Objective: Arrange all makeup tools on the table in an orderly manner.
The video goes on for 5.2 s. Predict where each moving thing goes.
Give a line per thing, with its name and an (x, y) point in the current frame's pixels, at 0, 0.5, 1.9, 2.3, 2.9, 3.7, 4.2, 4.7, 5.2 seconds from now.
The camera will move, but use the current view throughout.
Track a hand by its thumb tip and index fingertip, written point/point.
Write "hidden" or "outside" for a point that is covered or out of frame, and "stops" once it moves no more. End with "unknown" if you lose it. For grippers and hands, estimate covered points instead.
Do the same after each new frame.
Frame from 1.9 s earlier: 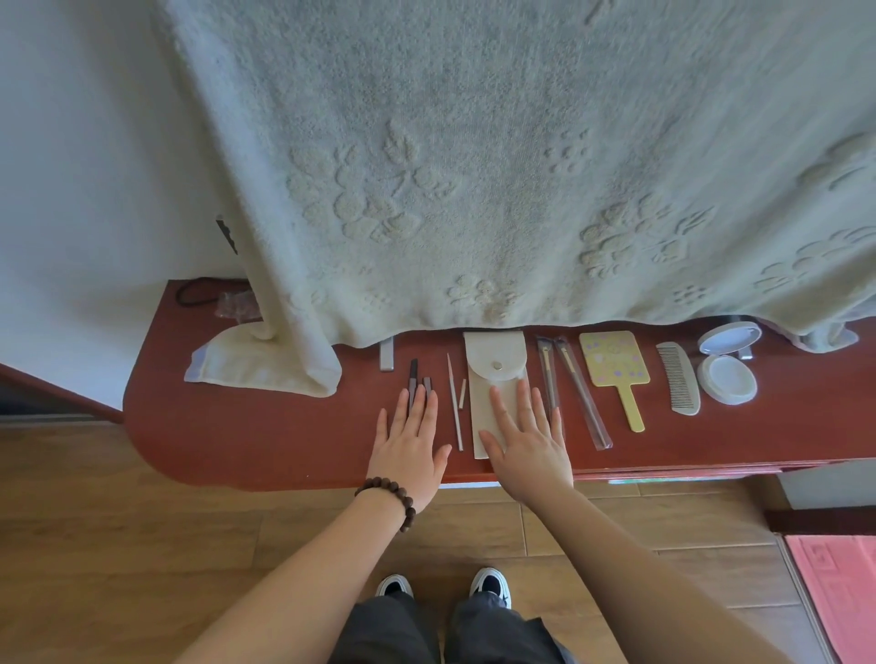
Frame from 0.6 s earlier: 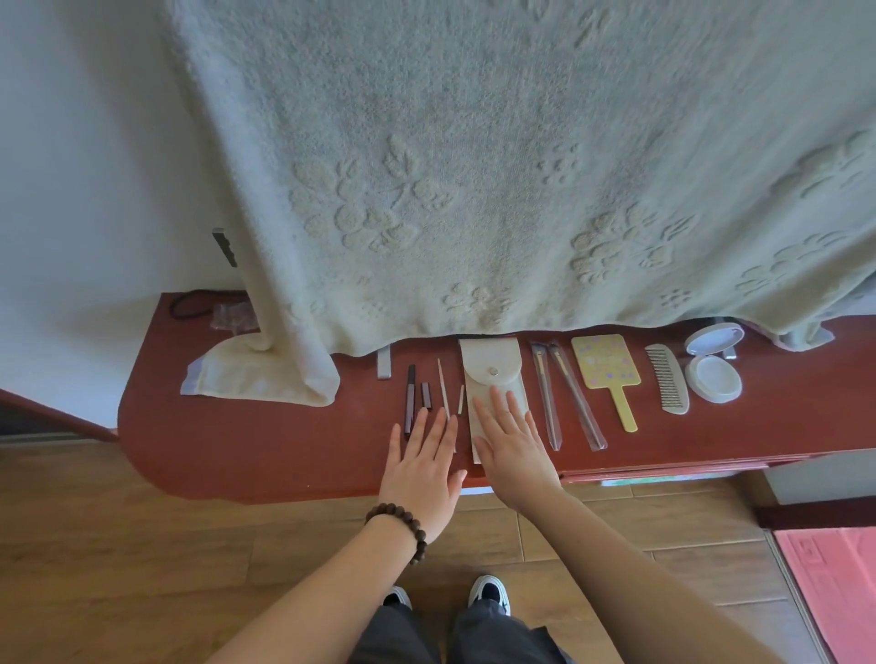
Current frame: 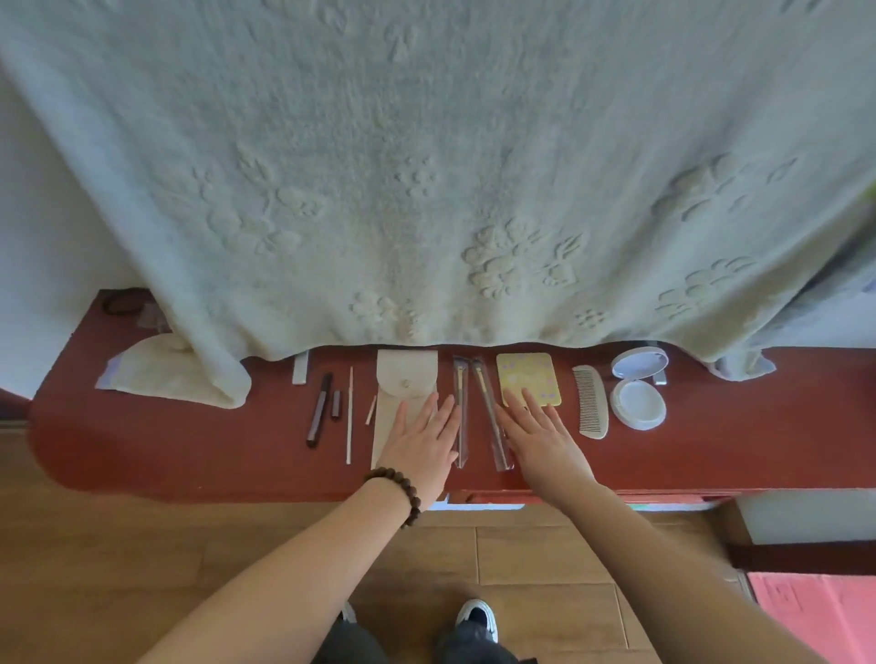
left hand: (454, 444)/(457, 400) (470, 444)/(464, 395) (495, 445)/(477, 394) (477, 448)/(458, 399) (462, 447)/(441, 398) (456, 447)/(440, 401) (462, 458)/(461, 409) (464, 461)/(459, 412) (460, 454)/(451, 405)
right hand: (516, 434)/(497, 393) (475, 441)/(478, 398) (580, 431)/(618, 394) (620, 408)/(661, 386) (551, 440)/(577, 407) (511, 433)/(513, 395) (469, 451)/(469, 408) (524, 423)/(541, 380) (575, 430)/(588, 393)

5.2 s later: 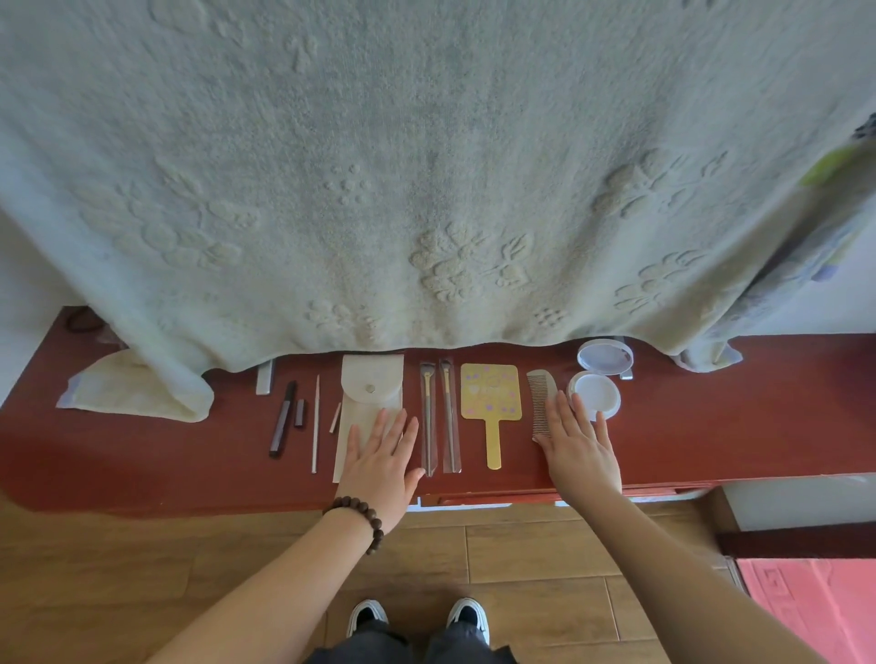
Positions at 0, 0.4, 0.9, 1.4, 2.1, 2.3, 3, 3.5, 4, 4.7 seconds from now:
thin white makeup pencil: (316, 423) (316, 423) (316, 423) (316, 423) (316, 423) (316, 423) (282, 421) (239, 415) (96, 429) (96, 429)
left hand: (422, 458)/(414, 410) (421, 455)/(411, 406) (423, 454)/(412, 406) (406, 455)/(391, 404) (402, 466)/(390, 415) (402, 465)/(389, 414) (326, 485)/(317, 435) (334, 488)/(320, 434) (298, 467)/(284, 417) (285, 473)/(267, 423)
right hand: (539, 429)/(553, 391) (580, 411)/(620, 386) (583, 405)/(616, 385) (443, 443)/(454, 394) (420, 452)/(428, 407) (415, 447)/(429, 401) (325, 424)/(329, 398) (327, 426)/(323, 397) (301, 423)/(310, 383) (293, 439)/(306, 409)

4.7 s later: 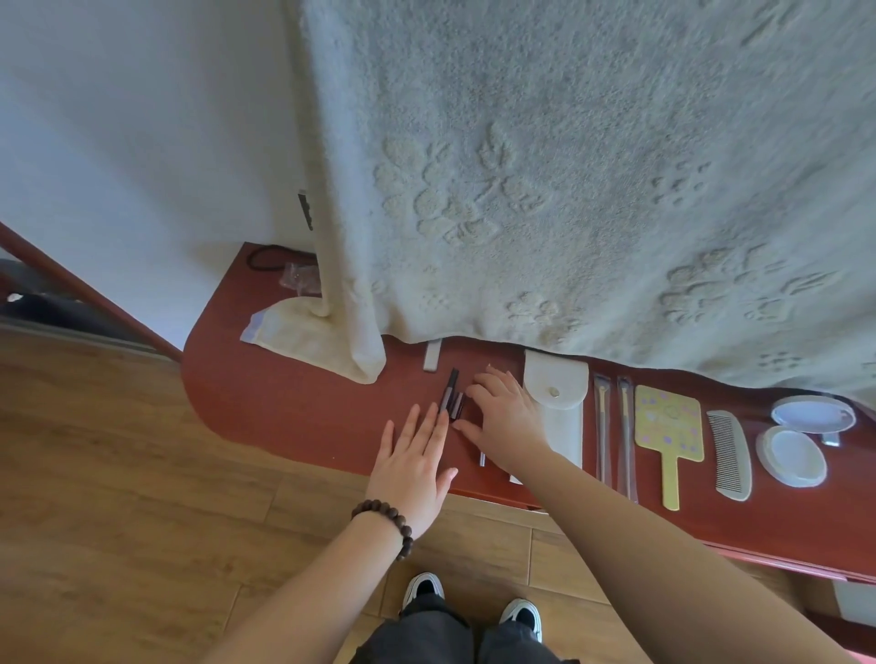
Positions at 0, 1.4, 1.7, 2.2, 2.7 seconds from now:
thin white makeup pencil: (482, 457) (482, 457) (497, 415) (487, 416) (487, 416)
left hand: (456, 459)/(443, 404) (478, 452)/(466, 396) (482, 451)/(470, 397) (484, 452)/(473, 397) (501, 466)/(483, 406)
right hand: (457, 424)/(469, 396) (472, 442)/(480, 389) (480, 446)/(487, 393) (500, 432)/(508, 389) (565, 486)/(589, 444)

